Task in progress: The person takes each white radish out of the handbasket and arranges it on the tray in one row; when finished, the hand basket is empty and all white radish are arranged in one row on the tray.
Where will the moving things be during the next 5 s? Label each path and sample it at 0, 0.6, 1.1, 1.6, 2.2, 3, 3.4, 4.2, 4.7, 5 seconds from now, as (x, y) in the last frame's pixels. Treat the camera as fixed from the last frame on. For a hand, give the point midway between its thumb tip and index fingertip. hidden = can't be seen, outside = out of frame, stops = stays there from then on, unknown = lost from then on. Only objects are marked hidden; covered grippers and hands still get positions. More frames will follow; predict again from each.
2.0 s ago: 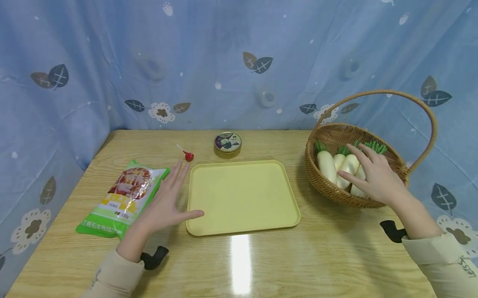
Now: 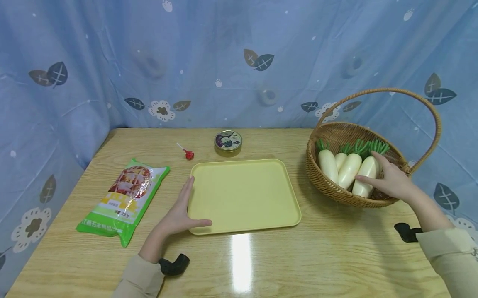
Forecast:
white radish with green top: (366, 176) (366, 176) (370, 174) (375, 172) (373, 169) (357, 167) (345, 169) (320, 172) (307, 173) (300, 174)
right hand: (369, 163) (369, 163) (374, 161) (380, 156) (378, 151) (360, 149) (345, 151) (318, 154) (302, 155) (294, 158)

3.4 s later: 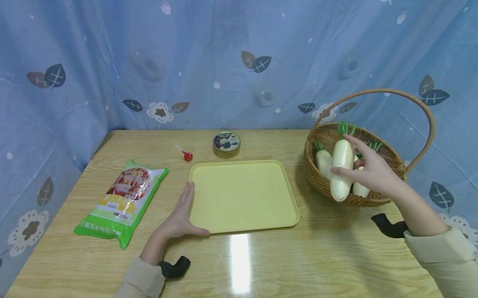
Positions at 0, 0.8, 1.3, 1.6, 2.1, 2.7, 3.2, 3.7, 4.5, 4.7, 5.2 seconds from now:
white radish with green top: (342, 169) (318, 171) (305, 173) (298, 174) (282, 180) (265, 181) (253, 184) (244, 187) (230, 192) (227, 192) (217, 196)
right hand: (342, 151) (315, 154) (300, 155) (292, 158) (277, 164) (259, 166) (248, 170) (238, 174) (224, 179) (221, 180) (210, 184)

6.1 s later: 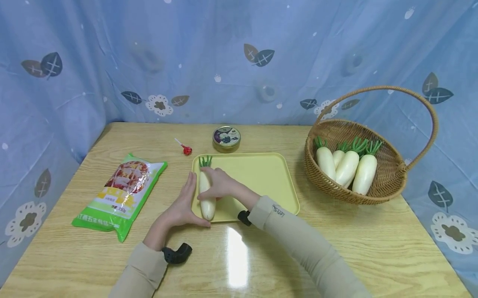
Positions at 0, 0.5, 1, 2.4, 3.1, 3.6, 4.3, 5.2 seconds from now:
right hand: (199, 183) (197, 183) (199, 181) (223, 170) (238, 164) (249, 157) (267, 150) (299, 142)

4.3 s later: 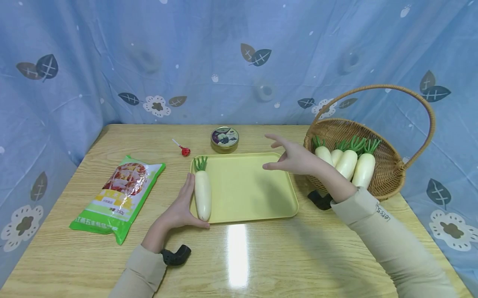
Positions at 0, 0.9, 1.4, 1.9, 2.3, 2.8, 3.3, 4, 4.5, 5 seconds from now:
right hand: (266, 150) (297, 142) (313, 138) (321, 140) (323, 142) (322, 147) (320, 151) (320, 152) (322, 150) (328, 143)

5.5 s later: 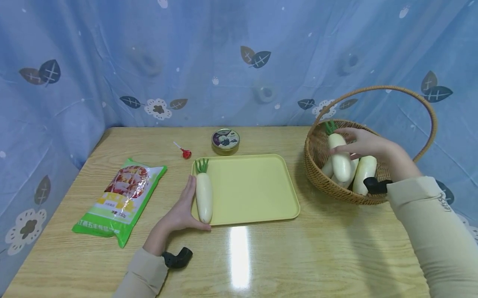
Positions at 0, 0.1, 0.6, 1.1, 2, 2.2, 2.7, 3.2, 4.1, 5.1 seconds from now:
white radish with green top: (340, 156) (340, 157) (343, 159) (340, 164) (321, 171) (315, 173) (301, 177) (287, 183) (267, 188) (247, 193)
right hand: (336, 140) (336, 139) (340, 141) (337, 145) (317, 151) (312, 153) (295, 158) (281, 165) (260, 171) (241, 177)

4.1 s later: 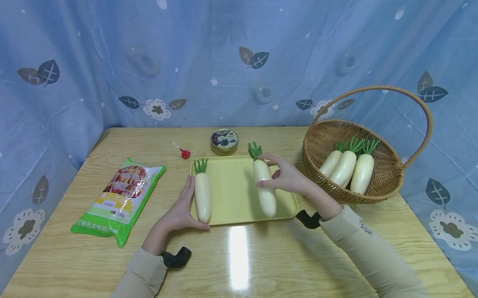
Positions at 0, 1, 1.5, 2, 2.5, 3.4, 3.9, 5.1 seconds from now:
white radish with green top: (265, 187) (246, 192) (237, 195) (230, 194) (223, 197) stops
right hand: (258, 171) (240, 177) (232, 181) (224, 180) (217, 182) stops

